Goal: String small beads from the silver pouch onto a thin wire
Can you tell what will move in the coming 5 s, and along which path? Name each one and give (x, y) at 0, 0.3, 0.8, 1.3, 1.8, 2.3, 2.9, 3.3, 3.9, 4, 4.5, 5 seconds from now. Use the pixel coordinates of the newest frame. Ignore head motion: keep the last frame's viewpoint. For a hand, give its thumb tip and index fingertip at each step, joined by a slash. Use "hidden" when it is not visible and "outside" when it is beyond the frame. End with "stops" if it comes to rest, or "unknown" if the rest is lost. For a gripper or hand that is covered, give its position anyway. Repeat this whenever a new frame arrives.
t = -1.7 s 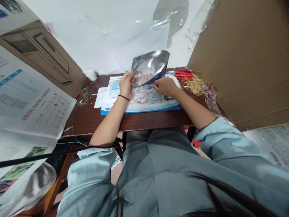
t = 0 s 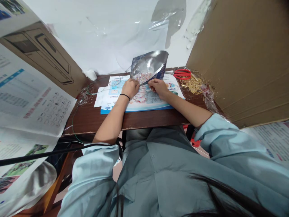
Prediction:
right hand: (148, 83)/(150, 85) (146, 82)/(149, 86) (150, 79)/(148, 80) (149, 81)/(149, 83) (148, 80)/(147, 83) (149, 81)/(149, 83) (148, 83)/(148, 84) (147, 83)/(146, 83) (152, 75)/(150, 76) (153, 72)/(151, 74) (162, 63)/(158, 67) (164, 80)/(164, 80)

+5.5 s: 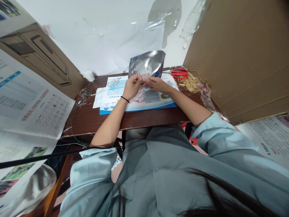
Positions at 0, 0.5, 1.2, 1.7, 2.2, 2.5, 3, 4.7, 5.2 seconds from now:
thin wire strung with small beads: (140, 95) (140, 95) (137, 93) (137, 93) (137, 94) (137, 94) (137, 94) (138, 90) (139, 71)
left hand: (142, 78)/(140, 83) (141, 81)/(141, 83) (140, 55)/(140, 59) (141, 51)/(144, 50) (145, 69)/(144, 67) (142, 58)/(143, 57) (143, 83)/(139, 82) unknown
right hand: (144, 82)/(146, 86) (146, 79)/(149, 82) (153, 78)/(154, 79) (152, 79)/(153, 79) (150, 79)/(152, 80) (148, 80)/(151, 81) (149, 81)/(150, 82) stops

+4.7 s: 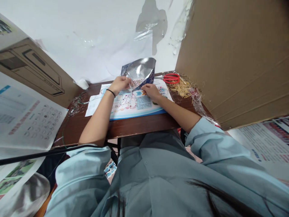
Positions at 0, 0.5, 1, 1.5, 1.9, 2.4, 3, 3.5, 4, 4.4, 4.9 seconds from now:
thin wire strung with small beads: (131, 96) (130, 79) (136, 84) (137, 90) (133, 85) (131, 72) (136, 84) (125, 75) (129, 86) (124, 85) (126, 83)
right hand: (142, 88)/(143, 90) (141, 88)/(142, 90) (137, 87)/(138, 90) (138, 77)/(141, 82) (141, 75)/(145, 79) (141, 81)/(143, 84) (132, 78)/(136, 83) (122, 44)/(127, 54) (124, 36)/(126, 51) (126, 58)/(131, 62) (122, 76)/(126, 79)

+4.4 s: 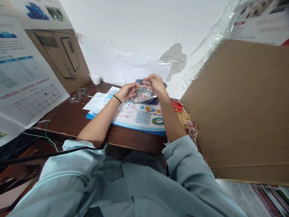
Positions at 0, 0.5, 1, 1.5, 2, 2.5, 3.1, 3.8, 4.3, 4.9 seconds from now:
thin wire strung with small beads: (133, 95) (136, 94) (138, 89) (133, 91) (132, 94) (135, 97) (137, 84) (138, 89) (141, 88) (144, 87)
left hand: (137, 82)/(140, 85) (133, 74)/(143, 81) (138, 81)/(142, 85) (134, 77)/(138, 80) (135, 74)/(139, 76) unknown
right hand: (145, 75)/(148, 79) (135, 87)/(138, 91) (148, 66)/(149, 73) (147, 68)/(148, 75) (136, 82)/(135, 88) (132, 84)/(136, 89) (153, 62)/(152, 69) (138, 84)/(141, 87) (144, 72)/(146, 78) (147, 64)/(149, 71)

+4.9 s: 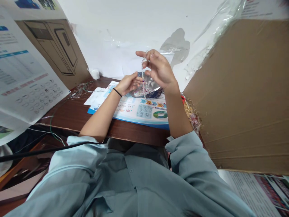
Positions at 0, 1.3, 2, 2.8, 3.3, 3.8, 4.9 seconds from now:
thin wire strung with small beads: (143, 79) (132, 84) (143, 77) (142, 78) (139, 77) (141, 81) (144, 81)
left hand: (139, 70)/(144, 77) (125, 61)/(133, 63) (140, 68)/(143, 76) (142, 73)/(141, 76) (141, 69)/(140, 72) (134, 63)/(138, 73) (148, 79)/(147, 84)
right hand: (146, 53)/(148, 61) (133, 84)/(139, 88) (145, 52)/(148, 61) (146, 51)/(147, 61) (144, 59)/(147, 68) (143, 62)/(144, 71) (150, 48)/(152, 56)

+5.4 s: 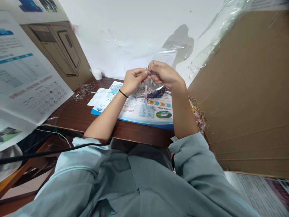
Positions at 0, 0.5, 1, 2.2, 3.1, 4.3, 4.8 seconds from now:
thin wire strung with small beads: (146, 84) (141, 78) (150, 83) (152, 86) (148, 87) (148, 96) (140, 91)
left hand: (150, 70)/(150, 76) (139, 65)/(142, 71) (149, 72)/(150, 77) (154, 80)/(149, 87) (155, 72)/(155, 77) (153, 92)/(156, 93) (143, 81)/(143, 84)
right hand: (146, 66)/(151, 70) (145, 62)/(149, 69) (153, 48)/(157, 58) (146, 69)/(151, 75) (175, 44)/(173, 50) (200, 15)/(186, 30) outside/(223, 10)

